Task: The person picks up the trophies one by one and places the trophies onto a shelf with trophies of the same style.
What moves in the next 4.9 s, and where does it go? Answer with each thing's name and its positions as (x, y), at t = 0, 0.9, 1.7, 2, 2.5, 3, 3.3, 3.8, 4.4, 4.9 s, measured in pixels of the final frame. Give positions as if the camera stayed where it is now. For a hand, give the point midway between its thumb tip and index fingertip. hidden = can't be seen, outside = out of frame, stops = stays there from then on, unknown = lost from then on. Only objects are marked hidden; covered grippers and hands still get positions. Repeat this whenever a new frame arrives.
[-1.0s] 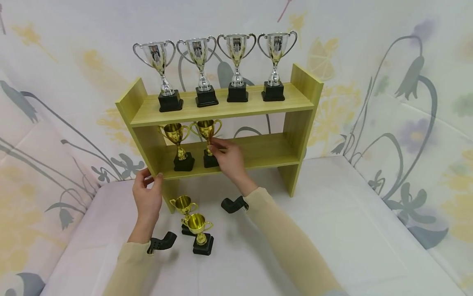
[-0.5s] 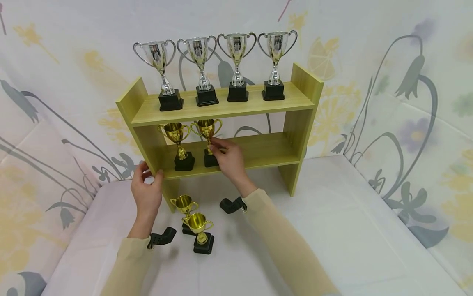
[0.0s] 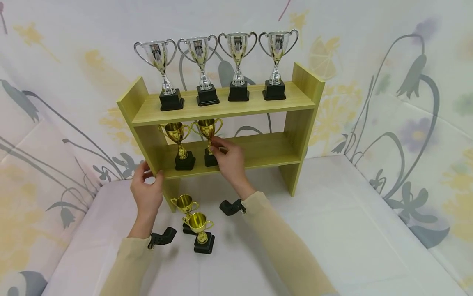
right hand: (213, 142) (222, 148) (224, 168) (223, 180) (217, 199) (216, 209) (214, 214) (210, 222) (205, 227) (202, 230)

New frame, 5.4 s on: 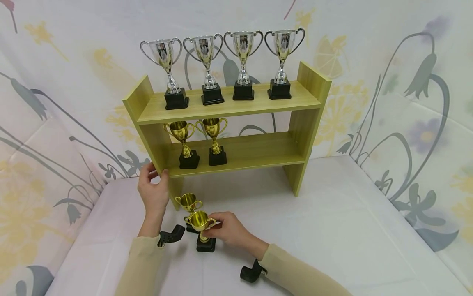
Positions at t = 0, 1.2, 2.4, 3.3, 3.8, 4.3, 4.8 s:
small gold trophy with black base: (202, 230) (205, 226) (210, 223) (217, 218) (221, 215) (225, 213) (231, 209)
right hand: (205, 230) (207, 226) (212, 223) (219, 217) (223, 215) (227, 212) (232, 209)

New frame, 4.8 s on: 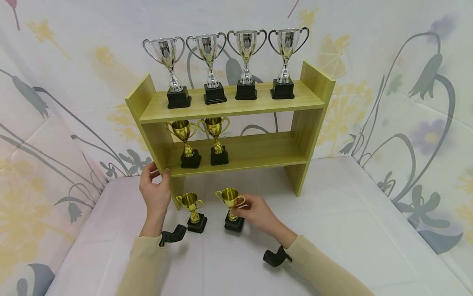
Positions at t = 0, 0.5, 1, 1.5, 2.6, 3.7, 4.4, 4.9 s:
small gold trophy with black base: (232, 209) (234, 209) (239, 205) (242, 198) (246, 181) (251, 161) (253, 155) (254, 147)
right hand: (234, 209) (236, 208) (240, 204) (244, 200) (247, 182) (252, 161) (253, 156) (255, 148)

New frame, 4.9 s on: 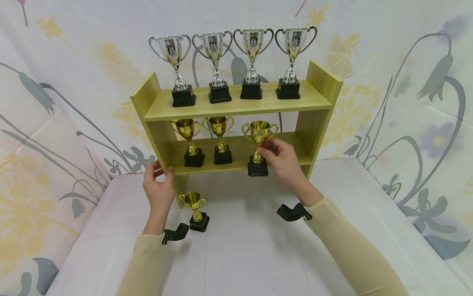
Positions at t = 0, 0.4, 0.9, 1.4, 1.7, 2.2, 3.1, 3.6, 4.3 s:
small gold trophy with black base: (259, 147) (259, 143) (258, 138) (257, 138) (255, 138) (253, 138) stops
right hand: (259, 148) (260, 141) (260, 136) (260, 132) (258, 132) (256, 133) stops

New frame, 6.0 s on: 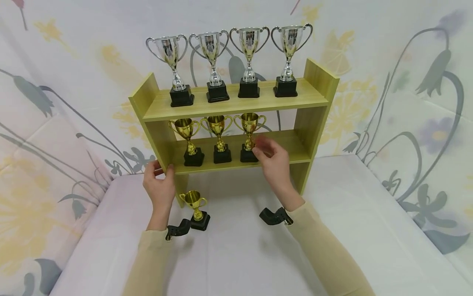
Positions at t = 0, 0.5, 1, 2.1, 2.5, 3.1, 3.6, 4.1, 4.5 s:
right hand: (256, 144) (249, 156) (232, 175) (213, 203) (207, 210) (200, 214) (198, 211) stops

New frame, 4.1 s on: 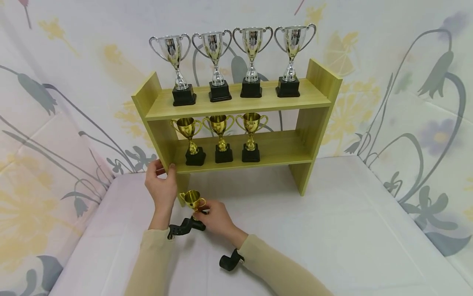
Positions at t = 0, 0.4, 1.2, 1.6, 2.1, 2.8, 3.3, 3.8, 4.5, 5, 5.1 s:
small gold trophy with black base: (195, 210) (195, 210) (195, 210) (196, 210) (196, 210) (196, 208) (197, 207) (200, 204) (206, 200) (214, 197) (214, 196)
right hand: (197, 212) (197, 210) (197, 212) (197, 212) (197, 211) (197, 209) (198, 209) (202, 206) (207, 201) (214, 198) (215, 197)

